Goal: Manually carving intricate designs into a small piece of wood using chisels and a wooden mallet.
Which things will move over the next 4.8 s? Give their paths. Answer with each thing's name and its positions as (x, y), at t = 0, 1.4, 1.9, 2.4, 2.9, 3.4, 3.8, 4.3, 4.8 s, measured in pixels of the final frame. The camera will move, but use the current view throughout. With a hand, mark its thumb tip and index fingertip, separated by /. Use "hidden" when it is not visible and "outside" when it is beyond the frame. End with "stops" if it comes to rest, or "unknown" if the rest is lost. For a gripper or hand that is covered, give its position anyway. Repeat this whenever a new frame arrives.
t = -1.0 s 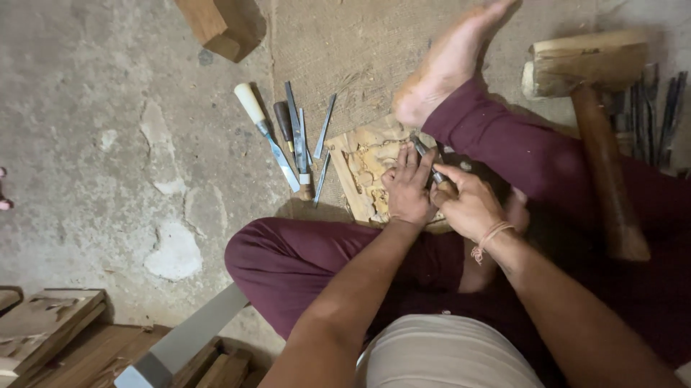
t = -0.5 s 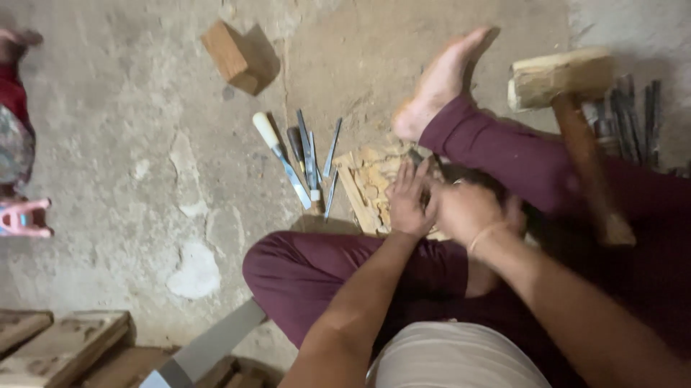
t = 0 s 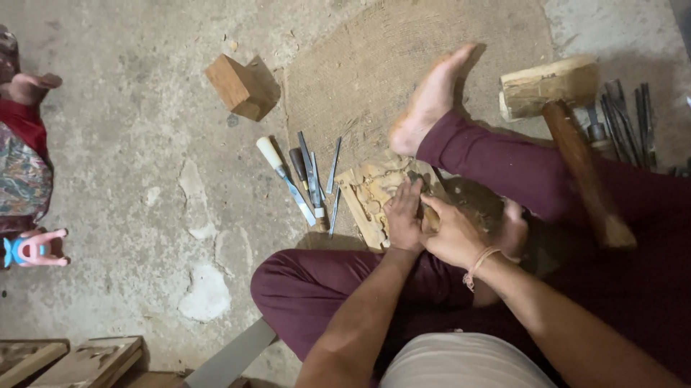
chisel with light brown wooden handle: (424, 207) hidden hidden (441, 188) (443, 182) (444, 177) (456, 215) (448, 205) (450, 203)
left hand: (431, 209)/(418, 179) (446, 196)/(427, 159) (445, 203)/(431, 171) (445, 202)/(428, 167) (445, 202)/(433, 172) (444, 205)/(427, 167) (455, 222)/(440, 188) (450, 219)/(440, 173) (457, 213)/(442, 172)
right hand: (426, 233)/(424, 196) (458, 173)/(440, 150) unknown

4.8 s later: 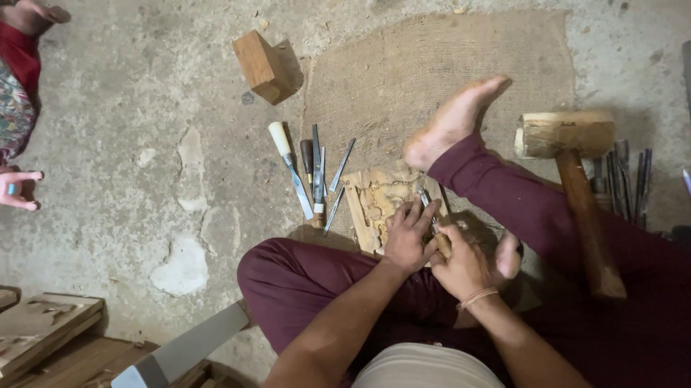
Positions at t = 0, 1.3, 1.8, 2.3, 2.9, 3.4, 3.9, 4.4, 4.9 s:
chisel with light brown wooden handle: (436, 228) (428, 227) (425, 227) (436, 217) (376, 231) (281, 250) (278, 263) (316, 184) (351, 138)
left hand: (440, 239)/(436, 198) (430, 240)/(430, 199) (428, 237)/(433, 198) (432, 239)/(437, 201) (370, 229)/(372, 221) (295, 250)/(319, 243) (314, 274)/(321, 268) (332, 214)/(332, 215) (340, 206)/(342, 206)
right hand: (436, 252)/(440, 226) (429, 252)/(435, 227) (425, 255)/(432, 227) (432, 239)/(440, 217) (424, 277)/(430, 235) (444, 267)/(450, 257) (436, 300)/(443, 292) (423, 287)/(434, 290) (480, 252)/(486, 252)

